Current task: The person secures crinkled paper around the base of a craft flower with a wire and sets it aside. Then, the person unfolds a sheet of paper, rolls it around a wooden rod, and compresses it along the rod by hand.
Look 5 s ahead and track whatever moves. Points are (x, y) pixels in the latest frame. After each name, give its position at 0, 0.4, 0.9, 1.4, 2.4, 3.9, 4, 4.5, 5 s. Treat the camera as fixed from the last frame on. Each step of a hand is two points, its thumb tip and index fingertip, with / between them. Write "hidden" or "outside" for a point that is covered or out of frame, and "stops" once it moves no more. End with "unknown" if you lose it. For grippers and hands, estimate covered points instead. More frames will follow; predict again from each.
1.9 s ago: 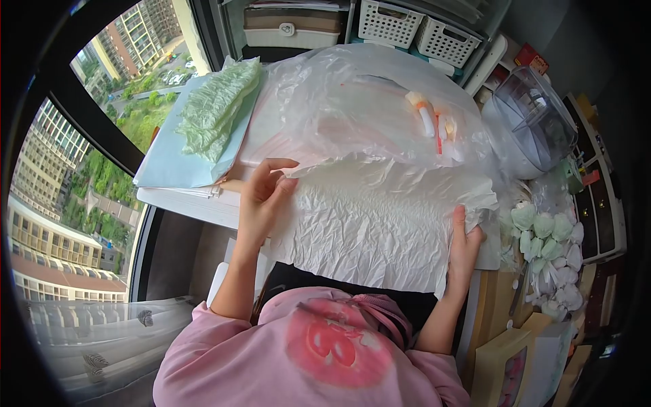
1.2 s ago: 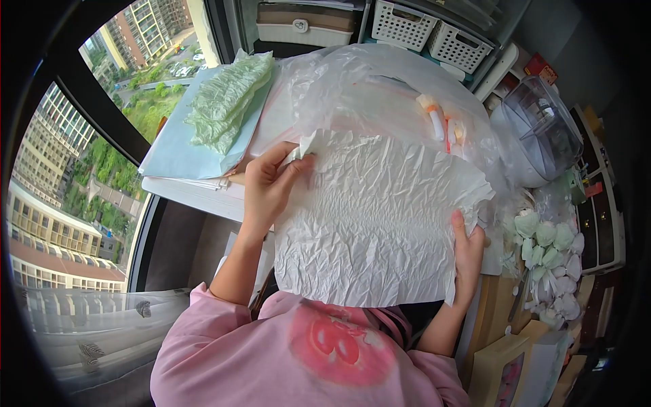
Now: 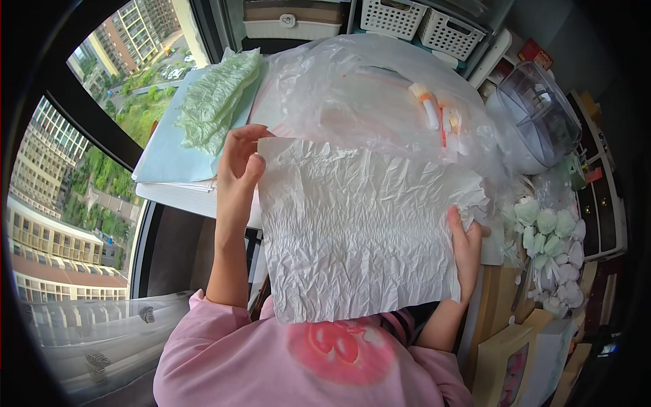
crinkled pale paper sheet: (361, 229) (366, 204) (372, 196) (329, 160) (350, 175) (376, 223) (373, 217) (371, 225) (367, 236)
wooden rod: (231, 179) (231, 179) (332, 199) (428, 219) (347, 309) (374, 188) (372, 176) (372, 183) (370, 197)
left hand: (268, 152)/(263, 130) (291, 180)/(292, 176) (289, 177)/(285, 171) (239, 139)/(244, 125) (264, 168)/(270, 169) (369, 231)/(373, 206) (366, 223)/(373, 197) (350, 228)/(367, 208) (360, 232)/(368, 214)
right hand: (454, 208)/(446, 208) (454, 192)/(456, 189) (466, 189)/(463, 219) (431, 219)/(433, 205) (465, 254)/(468, 238) (468, 210)/(485, 193) (471, 212)/(491, 199) (455, 222)/(454, 196) (451, 215)/(450, 199)

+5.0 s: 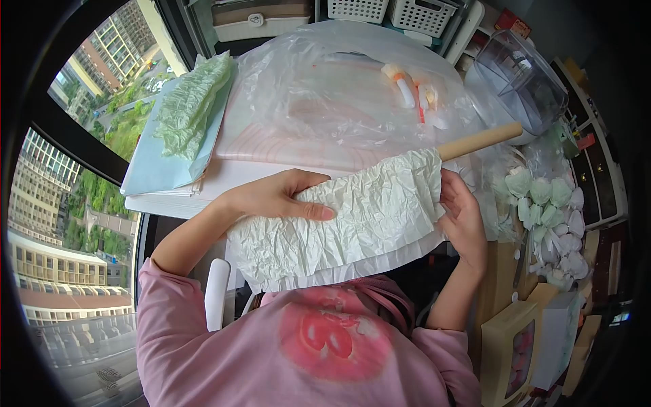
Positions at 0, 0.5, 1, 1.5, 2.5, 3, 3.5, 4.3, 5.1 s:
crinkled pale paper sheet: (344, 222) (343, 234) (345, 224) (342, 233) (337, 241) (330, 242) (320, 250) (322, 236) (321, 232)
wooden rod: (351, 183) (358, 200) (360, 198) (367, 185) (348, 206) (325, 209) (310, 201) (312, 191) (317, 188)
left hand: (334, 219)/(344, 199) (324, 239)/(323, 224) (334, 228)/(329, 202) (407, 206)/(398, 188) (374, 223)/(362, 204) (365, 226)/(352, 201) (363, 218)/(362, 191) (367, 202)/(366, 176) (365, 198)/(363, 170)
right hand: (431, 192)/(429, 176) (445, 189)/(442, 180) (420, 201)/(413, 174) (410, 182)/(411, 174) (455, 209)/(474, 187) (401, 224)/(404, 200) (380, 215)/(381, 188) (389, 198)/(390, 191) (394, 209)/(407, 203)

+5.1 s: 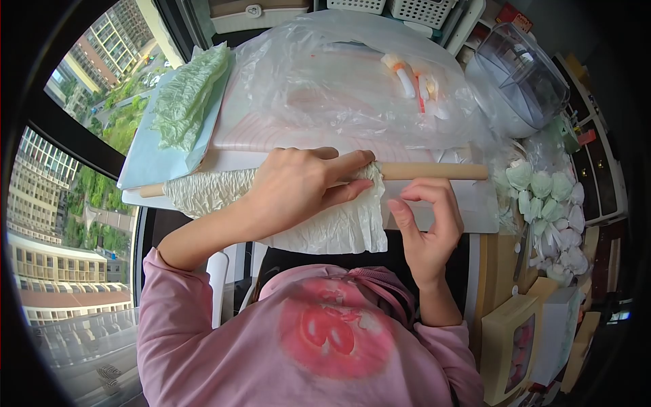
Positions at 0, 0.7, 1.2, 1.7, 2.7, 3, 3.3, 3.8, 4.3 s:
crinkled pale paper sheet: (320, 222) (332, 223) (336, 229) (335, 231) (323, 240) (257, 201) (248, 196) (247, 190) (346, 232)
wooden rod: (315, 177) (336, 178) (340, 180) (334, 183) (328, 194) (322, 207) (323, 204) (323, 198) (336, 203)
left hand: (366, 187)/(363, 159) (369, 190)/(370, 160) (372, 191)/(380, 163) (371, 192)/(391, 160) (378, 216)/(361, 188) (369, 231)/(348, 205) (377, 226)/(361, 199) (367, 222)/(353, 191) (374, 220)/(372, 193)
right hand: (395, 199)/(409, 193) (388, 179)/(383, 165) (387, 191)/(382, 183) (391, 186)/(380, 167) (379, 210)/(395, 196) (374, 228)/(386, 216) (377, 224)/(381, 210) stops

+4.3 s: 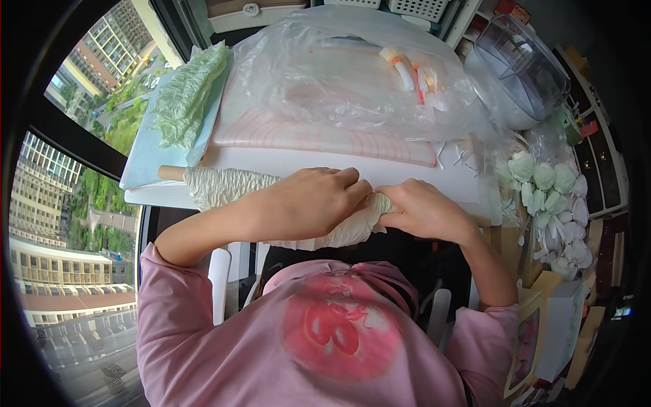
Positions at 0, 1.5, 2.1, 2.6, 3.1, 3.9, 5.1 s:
crinkled pale paper sheet: (346, 226) (330, 223) (329, 224) (330, 221) (339, 222) (340, 226) (344, 206)
wooden rod: (336, 196) (346, 192) (343, 192) (349, 192) (356, 195) (362, 197) (367, 186)
left hand: (373, 213)/(371, 185) (340, 203)/(362, 178) (340, 206)/(352, 180) (328, 198)/(347, 166) (340, 204)/(356, 181) (340, 206)/(352, 175) (323, 189)/(346, 158)
right hand: (381, 216)/(385, 204) (380, 216)/(375, 196) (369, 214)/(372, 200) (376, 213)/(380, 203) (369, 210)/(371, 198) (374, 215)/(372, 195) (386, 203)/(384, 191)

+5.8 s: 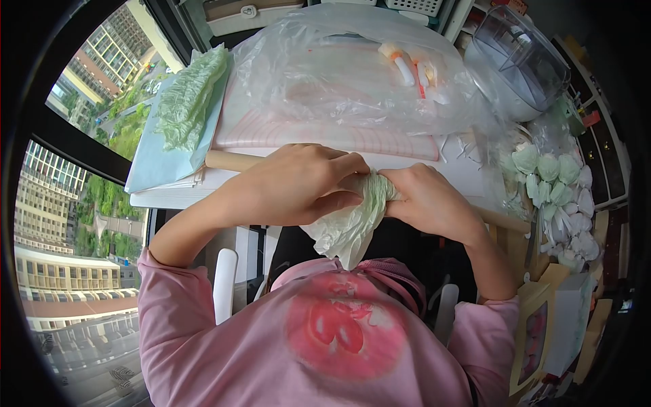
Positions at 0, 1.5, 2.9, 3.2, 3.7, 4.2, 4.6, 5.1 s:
crinkled pale paper sheet: (351, 219) (361, 205) (355, 213) (349, 210) (352, 212) (362, 207) (361, 220) (374, 208)
wooden rod: (371, 186) (378, 191) (378, 201) (374, 198) (371, 199) (372, 198) (377, 195) (384, 176)
left hand: (347, 192)/(361, 166) (361, 207)/(354, 177) (348, 221)/(339, 183) (328, 210)/(331, 174) (324, 222)/(346, 180) (331, 203)/(334, 184) (333, 197)/(346, 169) (341, 183)/(332, 160)
right hand: (379, 198)/(377, 182) (383, 219)/(389, 190) (369, 222)/(385, 198) (373, 220)/(384, 188) (371, 222)/(359, 177) (359, 217)/(376, 194) (355, 214)/(370, 182) (373, 190)/(376, 166)

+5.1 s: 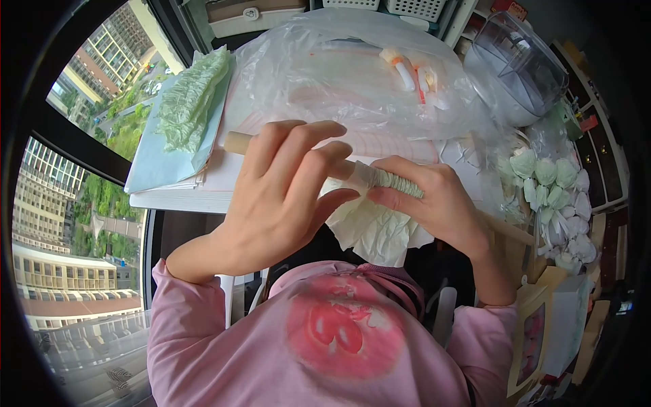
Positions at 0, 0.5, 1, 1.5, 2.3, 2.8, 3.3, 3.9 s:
crinkled pale paper sheet: (376, 212) (387, 190) (393, 176) (377, 171) (376, 177) (379, 188) (379, 187) (380, 193)
wooden rod: (387, 180) (404, 154) (405, 137) (403, 142) (390, 151) (392, 178) (389, 175) (396, 175)
left hand: (346, 187)/(338, 163) (364, 179)/(361, 174) (367, 175)/(348, 144) (344, 167)/(350, 156) (372, 193)/(370, 149) (347, 188)/(344, 155) (342, 176)/(361, 151) (348, 170)/(353, 153)
right hand: (376, 193)/(378, 171) (396, 164)/(401, 154) (403, 140)/(396, 149) (395, 170)/(393, 146) (379, 165)/(384, 145) (380, 189)/(392, 164) stops

